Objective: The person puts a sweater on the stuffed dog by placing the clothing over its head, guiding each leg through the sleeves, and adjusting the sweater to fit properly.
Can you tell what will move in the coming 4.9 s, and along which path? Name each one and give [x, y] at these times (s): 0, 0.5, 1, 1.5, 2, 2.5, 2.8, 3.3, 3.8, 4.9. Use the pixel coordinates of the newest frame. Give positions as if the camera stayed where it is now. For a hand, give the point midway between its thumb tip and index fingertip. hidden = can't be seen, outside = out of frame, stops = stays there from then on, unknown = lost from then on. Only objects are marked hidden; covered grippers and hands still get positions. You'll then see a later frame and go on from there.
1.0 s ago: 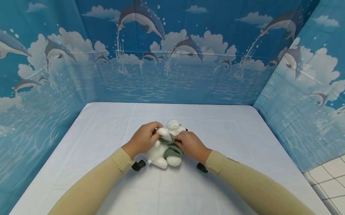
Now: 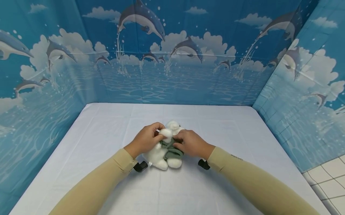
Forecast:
white stuffed dog: [165, 147] [167, 149] [167, 148] [168, 148] [170, 135] [174, 142] [173, 144] [174, 144] [174, 146] [171, 143]
small green dog sweater: [172, 149] [174, 150] [174, 150] [175, 150] [169, 139] [174, 143] [174, 143] [175, 143] [175, 145] [172, 140]
left hand: [172, 134] [170, 140] [168, 147] [168, 147] [167, 138] [174, 146] [177, 154] [174, 143] [177, 148] [166, 142]
right hand: [177, 142] [174, 135] [174, 136] [175, 136] [182, 141] [188, 158] [181, 139] [184, 136] [180, 138] [185, 134]

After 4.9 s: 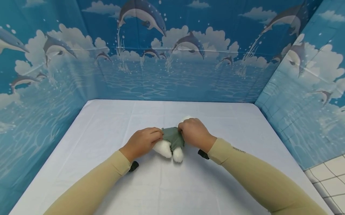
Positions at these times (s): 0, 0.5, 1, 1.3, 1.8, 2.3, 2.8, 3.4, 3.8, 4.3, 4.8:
white stuffed dog: [172, 141] [171, 143] [174, 143] [173, 143] [175, 142] [175, 146] [176, 147] [175, 148] [175, 148] [174, 149] [179, 147]
small green dog sweater: [173, 137] [172, 142] [173, 142] [173, 141] [175, 139] [174, 144] stops
left hand: [167, 140] [174, 139] [171, 142] [172, 139] [171, 139] [171, 142] [169, 145] [169, 146] [167, 146] [165, 147] [172, 141]
right hand: [186, 132] [179, 137] [187, 135] [184, 139] [190, 137] [183, 139] [186, 139] [186, 144] [183, 142] [185, 145] [191, 130]

